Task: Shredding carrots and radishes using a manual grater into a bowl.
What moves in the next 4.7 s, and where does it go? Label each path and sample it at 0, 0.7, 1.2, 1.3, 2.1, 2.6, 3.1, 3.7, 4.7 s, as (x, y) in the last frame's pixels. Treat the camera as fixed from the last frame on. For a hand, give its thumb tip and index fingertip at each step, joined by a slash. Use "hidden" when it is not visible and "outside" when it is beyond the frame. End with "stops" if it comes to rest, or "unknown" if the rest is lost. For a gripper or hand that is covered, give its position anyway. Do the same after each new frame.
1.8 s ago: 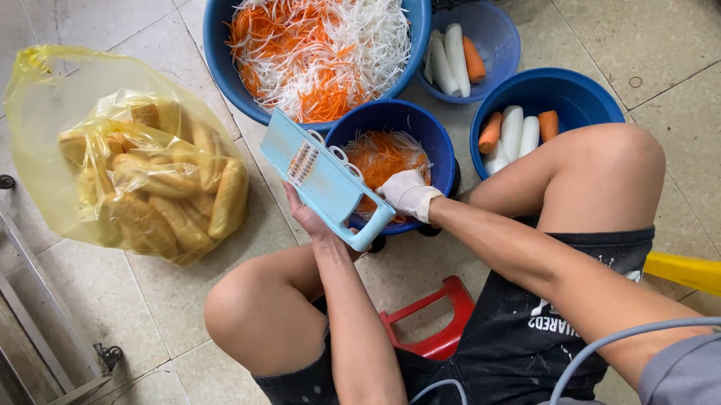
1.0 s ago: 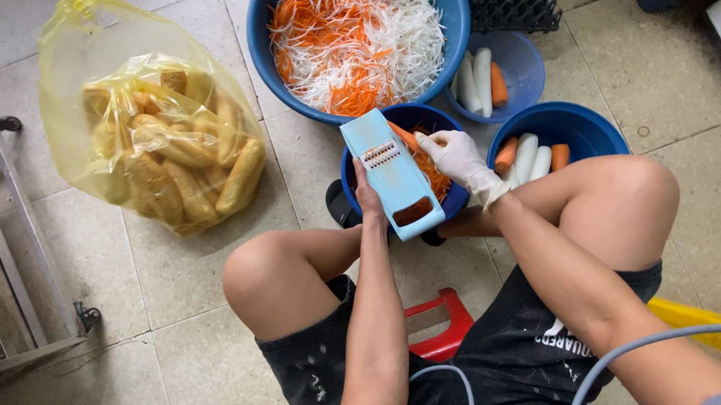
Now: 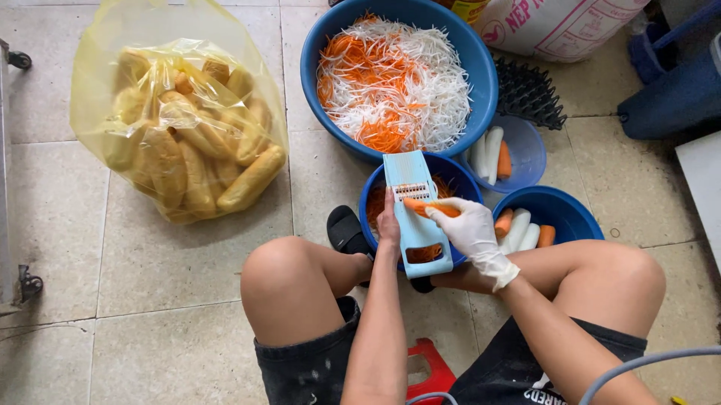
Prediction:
peeled carrot: (430, 208) (403, 184) (399, 156) (408, 164) (413, 225) (417, 228) (415, 216) (404, 164) (484, 179)
right hand: (429, 212)/(434, 201) (402, 192)/(403, 171) (399, 162)/(402, 151) (408, 175)/(409, 167) (416, 238)/(416, 220) (419, 238)/(416, 221) (417, 226)/(417, 213) (403, 162)/(405, 162) (480, 179)/(466, 167)

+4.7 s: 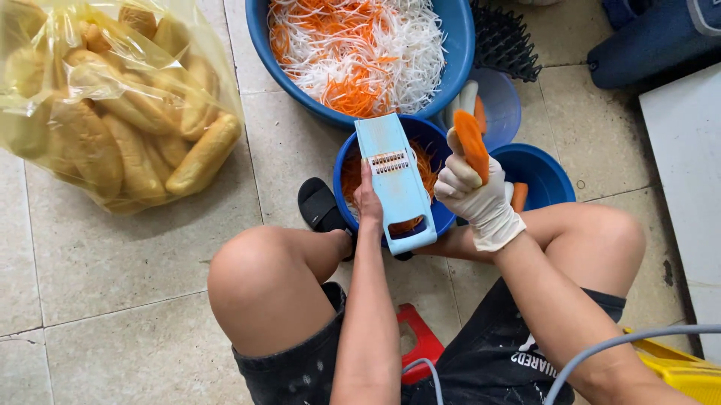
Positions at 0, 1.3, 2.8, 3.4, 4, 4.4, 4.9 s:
peeled carrot: (472, 147) (370, 120) (396, 188) (396, 186) (398, 195) (395, 191) (402, 197)
right hand: (466, 147)/(452, 134) (373, 116)/(381, 117) (401, 195)/(408, 191) (401, 193)/(406, 188) (404, 197)/(405, 192) (401, 195)/(403, 190) (407, 197)/(407, 192)

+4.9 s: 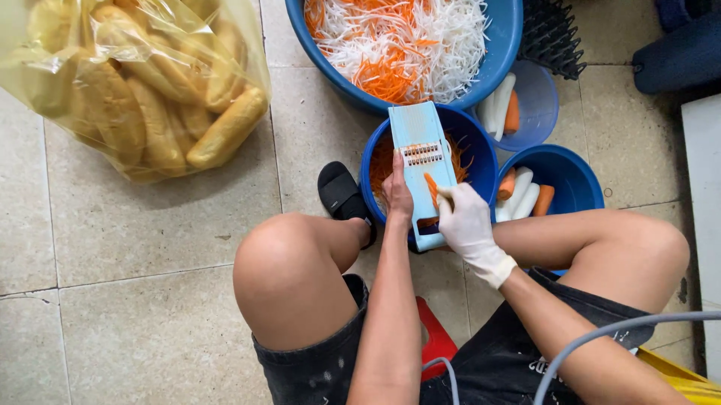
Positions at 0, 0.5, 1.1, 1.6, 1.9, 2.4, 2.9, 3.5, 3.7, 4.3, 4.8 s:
peeled carrot: (433, 189) (435, 190) (429, 169) (428, 173) (420, 105) (433, 164) (426, 170) (436, 157) (434, 164) stops
right hand: (438, 190)/(439, 185) (443, 199)/(443, 192) (435, 182)/(436, 171) (434, 184)/(433, 177) (422, 103)/(421, 100) (446, 171)/(444, 160) (437, 181)/(431, 169) (434, 162)/(435, 151) (447, 166)/(449, 159) (440, 183)/(442, 176) (441, 181)/(437, 172)

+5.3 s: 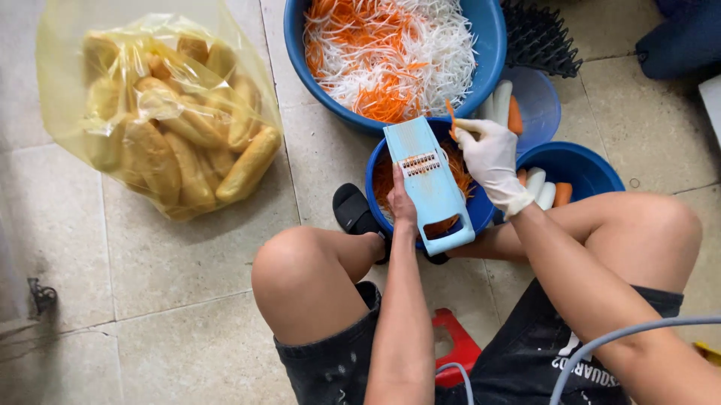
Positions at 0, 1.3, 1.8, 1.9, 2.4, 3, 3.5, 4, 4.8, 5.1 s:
light blue grater: (428, 185) (464, 203) (464, 196) (464, 198) (463, 193) (426, 187) (417, 189) stops
peeled white radish: (545, 197) (545, 197) (546, 226) (543, 225) (568, 210) (649, 189) (439, 198) (410, 122) (411, 143) (437, 224)
left hand: (395, 166)/(419, 163) (450, 177)/(466, 170) (454, 171)/(465, 167) (453, 172)/(467, 167) (448, 165)/(470, 162) (397, 164)/(426, 159) (387, 170)/(408, 172) (390, 168)/(410, 177) (391, 171)/(409, 180) (387, 168)/(412, 170)
right hand: (452, 134)/(452, 125) (538, 233)/(547, 229) (537, 230)/(541, 229) (536, 233)/(551, 233) (579, 234)/(583, 226) (673, 217)/(645, 208) (444, 219)/(453, 185) (412, 137)/(421, 110) (410, 160)/(421, 127) (447, 240)/(450, 199)

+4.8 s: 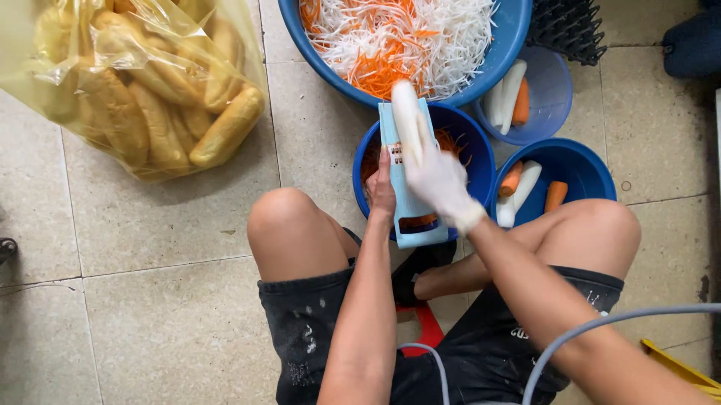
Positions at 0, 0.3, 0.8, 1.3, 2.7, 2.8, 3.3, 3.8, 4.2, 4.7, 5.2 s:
peeled white radish: (409, 124) (426, 220) (429, 222) (419, 216) (426, 207) (422, 204) (417, 200) (424, 206) (424, 192) (422, 180) (421, 164)
right hand: (406, 144)/(423, 107) (434, 237)/(443, 193) (432, 236)/(441, 194) (427, 246)/(433, 197) (446, 237)/(429, 207) (434, 230)/(437, 193) (430, 229)/(424, 190) (436, 231)/(430, 190) (435, 221)/(430, 185) (436, 209)/(417, 174) (431, 195)/(424, 160)

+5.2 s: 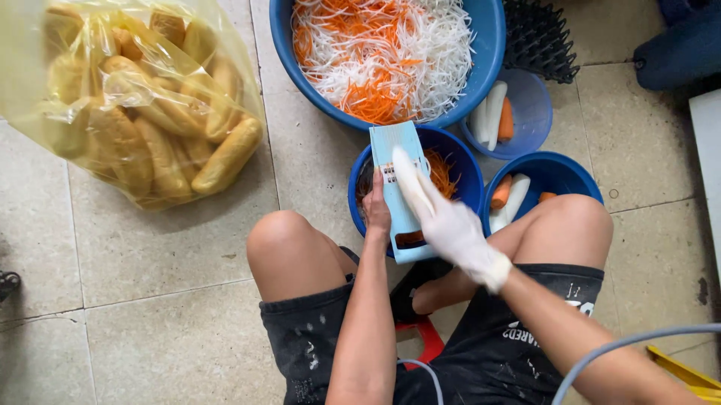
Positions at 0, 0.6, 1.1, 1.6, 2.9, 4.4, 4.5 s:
light blue grater: (404, 192) (405, 192) (407, 190) (411, 193) (413, 192) (388, 195) (386, 190)
peeled white radish: (412, 183) (418, 232) (421, 230) (426, 191) (424, 207) hidden hidden
left hand: (376, 171)/(394, 174) (376, 172)/(397, 172) (377, 170)/(400, 172) (382, 172)/(404, 175) (385, 171)/(407, 175) (356, 175)/(391, 156) (353, 173)/(391, 152)
right hand: (424, 212)/(414, 179) (429, 244)/(410, 212) (430, 245)/(430, 212) (425, 196)/(435, 173) (426, 212)/(420, 183) (398, 196)/(394, 191) (409, 221)/(403, 212)

